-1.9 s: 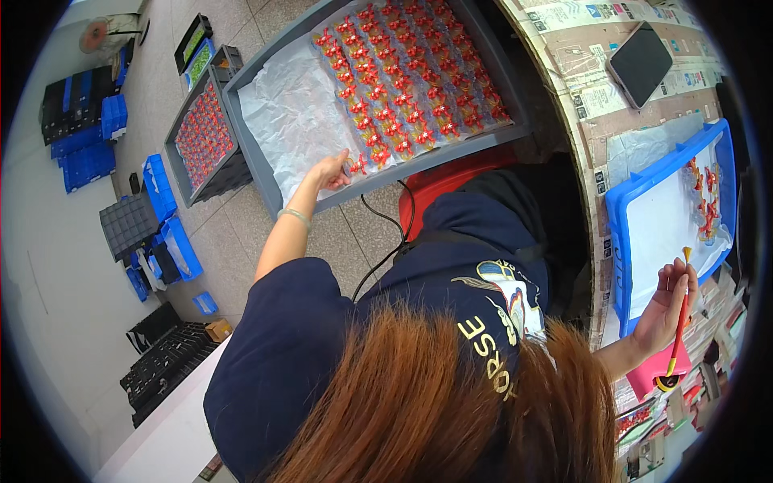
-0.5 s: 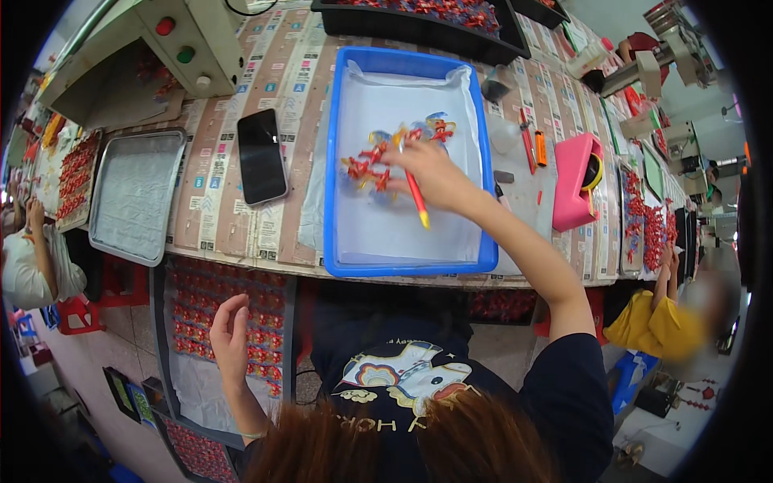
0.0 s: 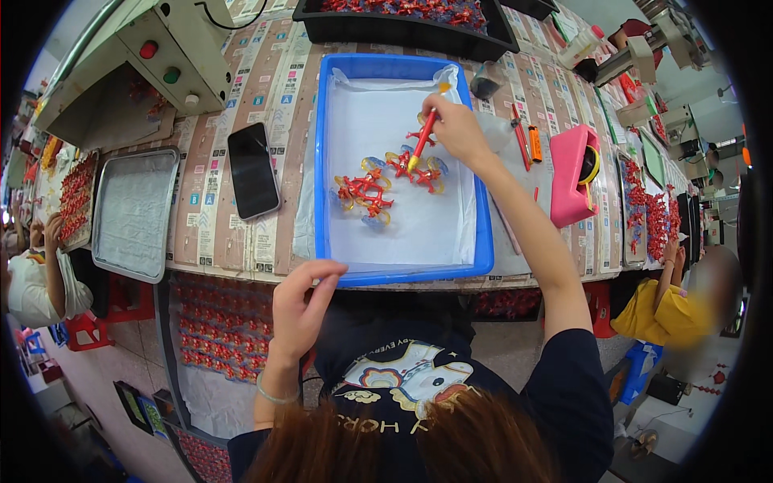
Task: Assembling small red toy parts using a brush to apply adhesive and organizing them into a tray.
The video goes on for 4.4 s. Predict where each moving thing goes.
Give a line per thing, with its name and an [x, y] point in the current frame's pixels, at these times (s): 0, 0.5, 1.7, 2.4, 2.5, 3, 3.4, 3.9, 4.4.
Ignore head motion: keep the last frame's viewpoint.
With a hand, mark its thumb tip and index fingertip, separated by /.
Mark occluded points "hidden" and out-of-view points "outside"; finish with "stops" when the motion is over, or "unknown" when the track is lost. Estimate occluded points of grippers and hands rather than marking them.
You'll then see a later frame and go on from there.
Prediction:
red-handled brush with yellow end: [428, 127] [448, 228] [471, 280] [462, 232] [461, 243] [432, 188] [409, 163] [443, 240] [464, 262]
red toy figure on blue base: [429, 130] [406, 238] [388, 245] [376, 248] [378, 248] [332, 255] [321, 289] [350, 281] [356, 295]
red toy figure on blue base: hidden [370, 177] [370, 177] [370, 177] [370, 177] [370, 177] [378, 163] [381, 243] [391, 262]
left hand: [332, 279]/[341, 271] [401, 248]/[395, 220] [406, 278]/[395, 224] [400, 276]/[374, 231] [400, 276]/[375, 230] [305, 249]/[332, 234] [307, 254]/[320, 260] [363, 244]/[366, 231] [367, 258]/[371, 242]
right hand: [430, 123]/[427, 111] [418, 227]/[408, 226] [434, 263]/[439, 244] [401, 234]/[419, 244] [392, 241]/[411, 252] [412, 166]/[413, 166] [399, 161]/[390, 150] [404, 249]/[388, 237] [424, 256]/[417, 246]

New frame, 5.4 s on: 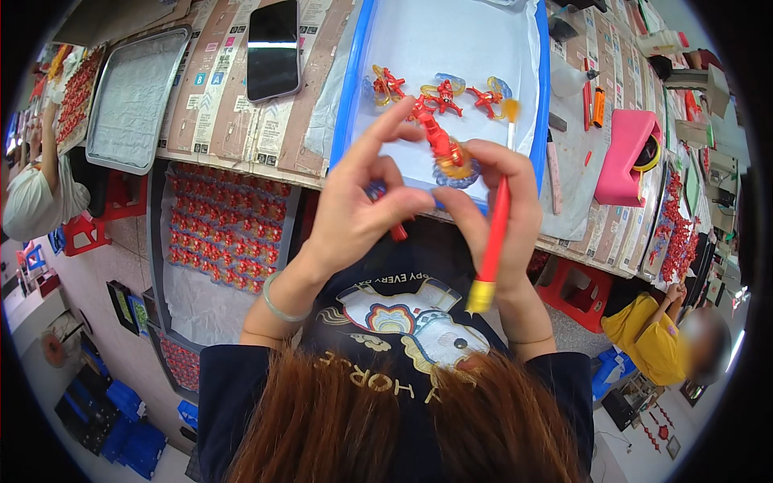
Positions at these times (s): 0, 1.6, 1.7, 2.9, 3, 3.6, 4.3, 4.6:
red-handled brush with yellow end: [500, 211] [528, 175] [528, 170] [574, 179] [557, 169] [524, 204] [524, 176] [519, 177]
red toy figure on blue base: [386, 211] [393, 227] [393, 229] [375, 252] [378, 252] [391, 257] [384, 269] [400, 263]
red toy figure on blue base: [446, 150] [419, 170] [418, 172] [421, 172] [422, 175] [436, 174] [440, 190] [433, 188]
left hand: [420, 184]/[410, 122] [432, 201]/[422, 139] [432, 202]/[424, 140] [397, 187]/[427, 145] [402, 190]/[427, 145] [413, 194]/[427, 144] [392, 189]/[435, 217] [446, 223]/[433, 151]
right hand: [443, 191]/[466, 147] [451, 136]/[463, 159] [447, 137]/[460, 158] [545, 143]/[544, 136] [539, 136]/[525, 118] [471, 158]/[479, 144] [458, 142]/[466, 120] [460, 147]/[461, 125]

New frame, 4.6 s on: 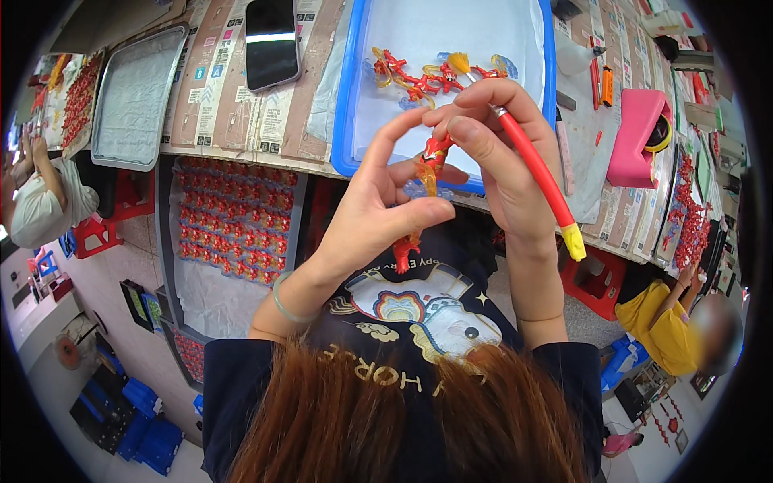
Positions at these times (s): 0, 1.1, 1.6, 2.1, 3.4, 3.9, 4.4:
red-handled brush with yellow end: [527, 151] [565, 169] [566, 154] [559, 141] [559, 125] [576, 117] [578, 111]
red toy figure on blue base: [405, 245] [393, 203] [392, 211] [392, 198] [241, 315] [275, 309] [255, 287]
red toy figure on blue base: [434, 162] [425, 171] [426, 180] [426, 166] [228, 280] [271, 286] [271, 287]
left hand: [451, 202]/[436, 128] [460, 214]/[440, 144] [456, 220]/[439, 143] [451, 210]/[424, 124] [224, 290]/[233, 282] [263, 289]/[264, 290] [248, 290]/[242, 282]
right hand: [462, 121]/[462, 99] [553, 123]/[530, 102] [473, 159]/[480, 161] [481, 120]/[484, 111] [516, 70]/[518, 51] [535, 70]/[532, 50] [537, 68]/[529, 49]

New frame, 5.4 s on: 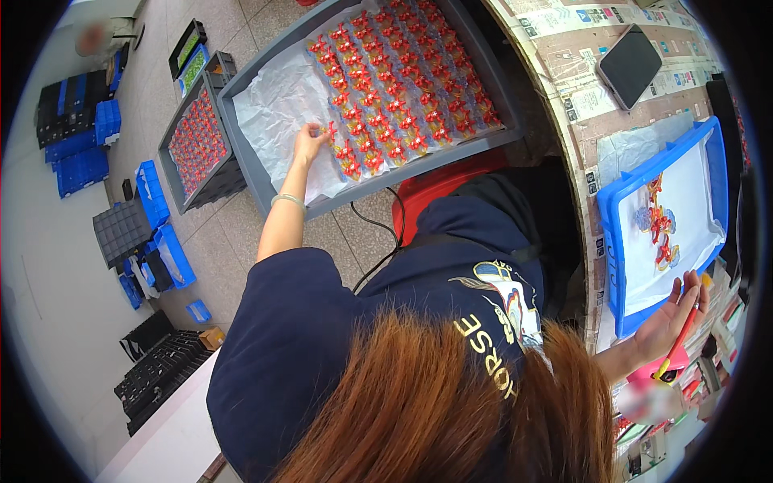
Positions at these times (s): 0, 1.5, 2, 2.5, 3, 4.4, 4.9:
red-handled brush with yellow end: [685, 328] [644, 324] [646, 345] [657, 339] [648, 341] [637, 332] [680, 329]
red toy figure on blue base: hidden [658, 268] [656, 282] [663, 287] [659, 285] [665, 280] [653, 272]
left hand: [325, 132]/[315, 128] [653, 244]/[656, 240] [654, 259]/[654, 256] [651, 273]/[660, 262] [654, 259]/[653, 260] [648, 301]/[680, 248] [630, 289]/[672, 253]
right hand: [694, 293]/[700, 283] [638, 289]/[663, 278] [654, 304]/[657, 296] [655, 299]/[671, 290] [649, 298]/[661, 287] [629, 289]/[659, 305] [671, 287]/[669, 292]

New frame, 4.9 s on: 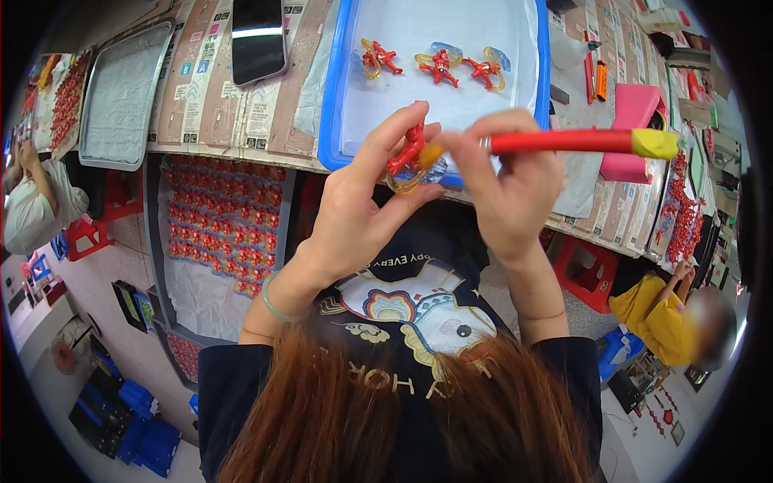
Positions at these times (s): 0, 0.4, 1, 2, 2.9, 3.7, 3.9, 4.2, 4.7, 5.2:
red-handled brush with yellow end: [543, 141] [567, 140] [541, 128] [617, 87] [611, 229] [595, 233] [600, 238] [604, 237] [634, 223] [653, 214]
white plastic glue bottle: [568, 52] [568, 52] [568, 52] [592, 59] [553, 183] [539, 194] [539, 200] [541, 200] [605, 158] [642, 131]
red toy figure on blue base: [413, 161] [416, 154] [425, 151] [407, 187] [395, 165] [397, 171] [400, 173] [403, 174] [394, 167] [385, 160]
left hand: [433, 191]/[417, 107] [435, 183]/[428, 108] [444, 184]/[435, 112] [438, 232]/[425, 139] [424, 205]/[421, 119] [425, 207]/[419, 124] unknown
right hand: [452, 138]/[466, 140] [464, 131]/[475, 136] [454, 133]/[468, 139] [602, 72]/[613, 62] [562, 222]/[586, 161] [544, 223]/[578, 164] [532, 235]/[582, 173] [534, 237]/[581, 172] unknown

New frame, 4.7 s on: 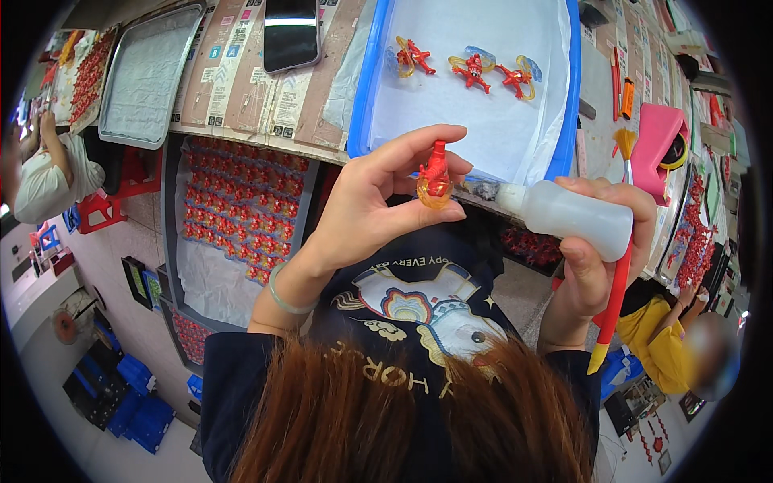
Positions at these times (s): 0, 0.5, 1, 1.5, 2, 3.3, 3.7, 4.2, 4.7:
red-handled brush with yellow end: [652, 243] [669, 236] [634, 88] [617, 77] [525, 214] [525, 211] [535, 230] [539, 95] [550, 122]
white plastic glue bottle: [632, 175] [666, 153] [611, 53] [601, 73] stops
red toy figure on blue base: [426, 166] [418, 158] [426, 182] [422, 172] [472, 160] [475, 196] [476, 166] [409, 181] [401, 180]
red toy figure on blue base: [518, 77] [518, 77] [518, 77] [518, 77] [518, 77] [518, 77] [518, 77] [521, 77] [496, 129]

